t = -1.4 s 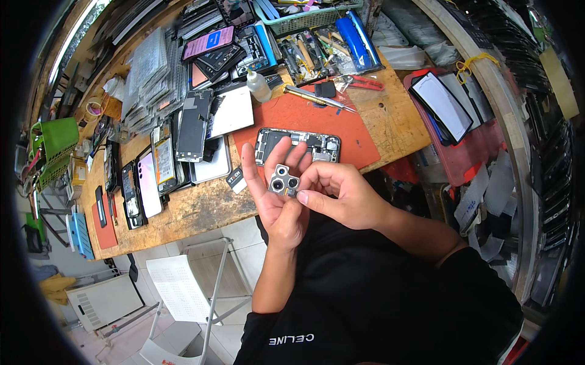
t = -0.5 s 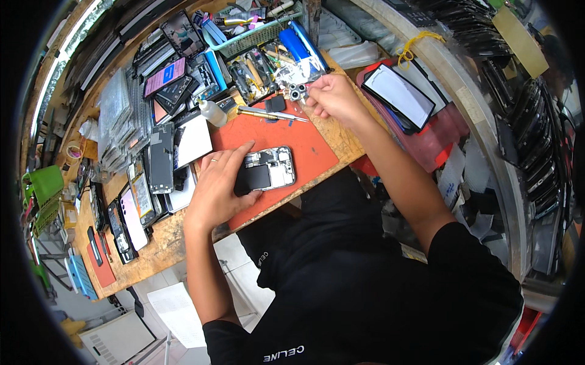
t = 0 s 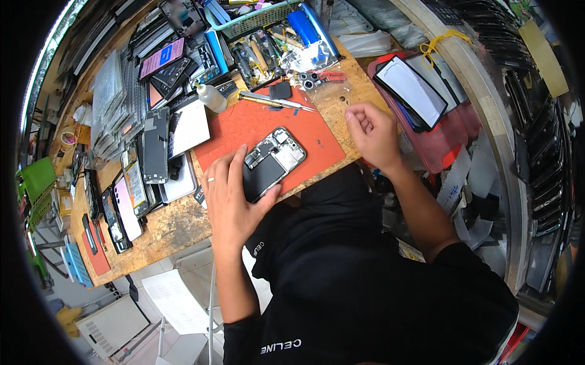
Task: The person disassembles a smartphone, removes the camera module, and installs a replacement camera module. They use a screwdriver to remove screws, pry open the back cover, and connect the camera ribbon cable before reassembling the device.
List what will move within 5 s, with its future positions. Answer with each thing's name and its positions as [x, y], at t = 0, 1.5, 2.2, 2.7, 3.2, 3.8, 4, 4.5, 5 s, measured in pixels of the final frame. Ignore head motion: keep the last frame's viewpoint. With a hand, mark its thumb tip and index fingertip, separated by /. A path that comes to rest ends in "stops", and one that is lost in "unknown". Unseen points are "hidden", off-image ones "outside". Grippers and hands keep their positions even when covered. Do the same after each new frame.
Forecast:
triple-lens camera module: [308, 80] [308, 80] [265, 73] [251, 57] stops
opened smartphone body: [271, 162] [256, 168] [256, 168] [258, 163] [256, 172] stops
clear plastic bag: [318, 80] [309, 87] [266, 82] [262, 64] stops
gold precision screwdriver: [267, 99] [267, 99] [267, 99] [267, 99] [267, 99] [247, 112] [275, 94] [288, 136] [278, 142]
left hand: [271, 190]/[241, 146] [291, 108]/[285, 99] [253, 97]/[244, 89] [242, 173]/[242, 164] [224, 204]/[221, 197] [232, 206]/[228, 199] [242, 198]/[239, 190] [281, 187]/[277, 170] [279, 188]/[277, 168]
right hand: [347, 114]/[349, 111] [331, 87]/[330, 82] [287, 73]/[291, 68] [293, 103]/[294, 100] [304, 87]/[299, 82] [258, 117]/[256, 108] [273, 102]/[269, 89] [290, 142]/[289, 129] [280, 148]/[270, 138]

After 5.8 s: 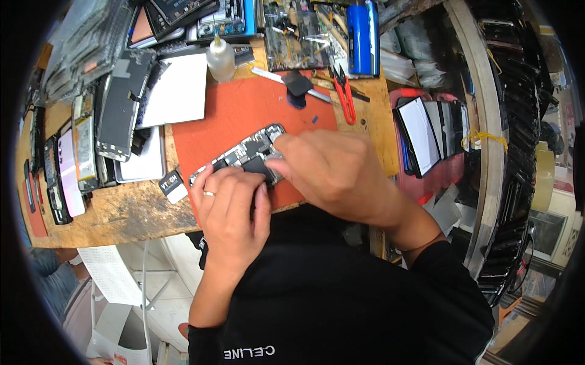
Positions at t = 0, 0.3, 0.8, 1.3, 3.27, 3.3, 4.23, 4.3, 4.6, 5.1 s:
gold precision screwdriver: hidden hidden [286, 162] hidden hidden hidden outside [344, 44] [336, 139] [327, 150]
left hand: [261, 188]/[259, 178] [264, 177]/[263, 167] [263, 174]/[261, 169] [249, 175]/[245, 173] [261, 172]/[256, 174] [262, 173]/[257, 174] [251, 169]/[247, 170] stops
right hand: [289, 160]/[286, 152] [282, 178]/[281, 157] [291, 166]/[302, 155] [286, 153]/[297, 154] outside outside outside [369, 10]/[349, 3] [322, 137]/[331, 122] [313, 149]/[324, 141]

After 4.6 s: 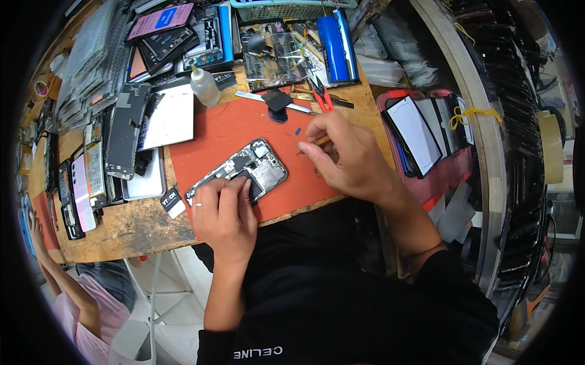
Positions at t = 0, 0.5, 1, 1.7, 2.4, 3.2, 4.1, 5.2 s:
gold precision screwdriver: [317, 146] [307, 157] [302, 161] [293, 166] hidden hidden [271, 164] hidden
left hand: [244, 183]/[239, 182] [241, 183]/[237, 183] [256, 186]/[250, 186] [264, 185]/[262, 182] [247, 186]/[244, 180] [246, 184]/[244, 177] [250, 185]/[247, 181] [247, 189]/[245, 188]
right hand: [304, 146]/[309, 130] [297, 159]/[302, 148] [298, 178]/[292, 170] [289, 170]/[303, 159] [270, 157]/[271, 145] [267, 154]/[268, 151] [273, 160]/[288, 153] [274, 186]/[279, 188]

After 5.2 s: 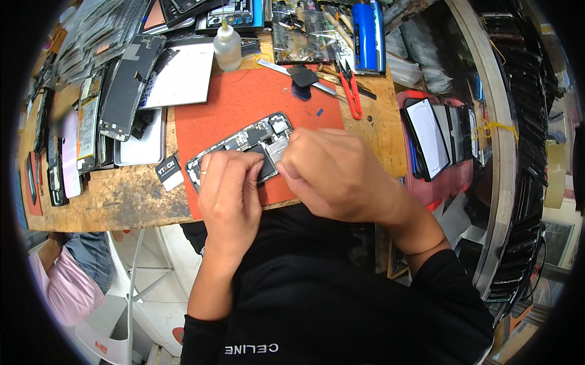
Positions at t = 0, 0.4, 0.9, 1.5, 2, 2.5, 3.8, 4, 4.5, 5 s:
opened smartphone body: [241, 155] [254, 156] [245, 155] [243, 155] [243, 156] stops
gold precision screwdriver: hidden hidden [287, 167] [289, 167] [288, 166] [295, 163] [336, 162] [335, 162] [338, 154] [310, 142]
left hand: [256, 166]/[255, 165] [277, 173]/[275, 168] [268, 179]/[266, 172] [268, 179]/[264, 174] [267, 179]/[265, 172] [270, 180]/[267, 174] [181, 82]/[183, 76] [181, 78]/[184, 72] [153, 74]/[155, 64] [192, 173]/[192, 164]
right hand: [290, 167]/[300, 168] [308, 170]/[300, 165] [313, 175]/[303, 166] [307, 172]/[305, 170] [311, 175]/[306, 168] [305, 169]/[312, 155] [347, 154]/[364, 148] [346, 153]/[363, 148] [343, 148]/[359, 141] [302, 143]/[308, 133]

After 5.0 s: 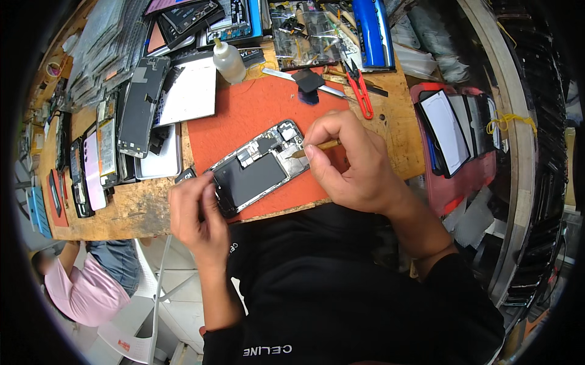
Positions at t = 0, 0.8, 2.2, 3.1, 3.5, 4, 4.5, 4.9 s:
opened smartphone body: [258, 168] [255, 174] [260, 167] [261, 161] [261, 161] [269, 161] [270, 162] [269, 156]
gold precision screwdriver: [317, 148] hidden [352, 146] [354, 147] [351, 148] [353, 147] [338, 125] [340, 131]
small silver metal shield plate: [292, 162] [292, 162] [292, 162] [292, 162] [291, 161] [258, 116] [245, 93] [245, 93]
left hand: [209, 183]/[208, 175] [212, 181]/[211, 173] [190, 140]/[190, 132] [267, 162]/[274, 147] [269, 160]/[275, 152] [246, 123]/[240, 123] [255, 147]/[251, 141] [270, 154]/[262, 153]
right hand: [310, 149]/[314, 139] [291, 157]/[279, 153] [360, 135]/[375, 135] [356, 137]/[373, 139] [355, 139]/[372, 141] [356, 139]/[372, 138] [344, 143]/[344, 133] [345, 157]/[346, 143]

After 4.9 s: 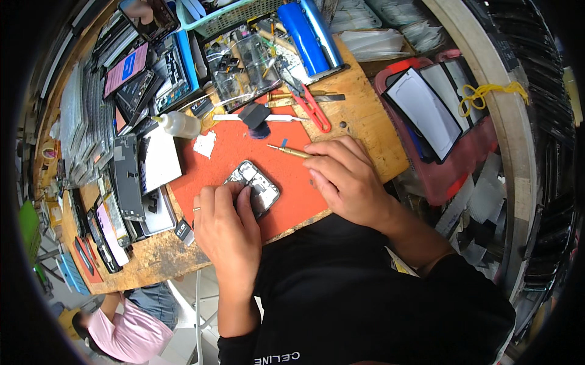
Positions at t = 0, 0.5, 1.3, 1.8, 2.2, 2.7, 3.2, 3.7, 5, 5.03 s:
clear plastic bag: [242, 75] [242, 75] [242, 75] [242, 75] [242, 75] [228, 63] [227, 88] [211, 106] stops
left hand: [243, 192]/[236, 192] [243, 189]/[237, 187] [246, 186]/[240, 186] [247, 184]/[240, 184] [245, 185]/[238, 185] [249, 192]/[244, 185] [242, 196]/[240, 184] [251, 196]/[243, 182] [252, 197]/[246, 190] [253, 198]/[247, 191]
right hand: [316, 174]/[310, 163] [318, 103]/[322, 98] [241, 120]/[242, 115] [243, 129]/[242, 121] [294, 43]/[295, 32] [256, 45]/[241, 30] [256, 80]/[258, 69] [254, 91]/[261, 83] [285, 55]/[293, 47] [287, 51]/[295, 42]

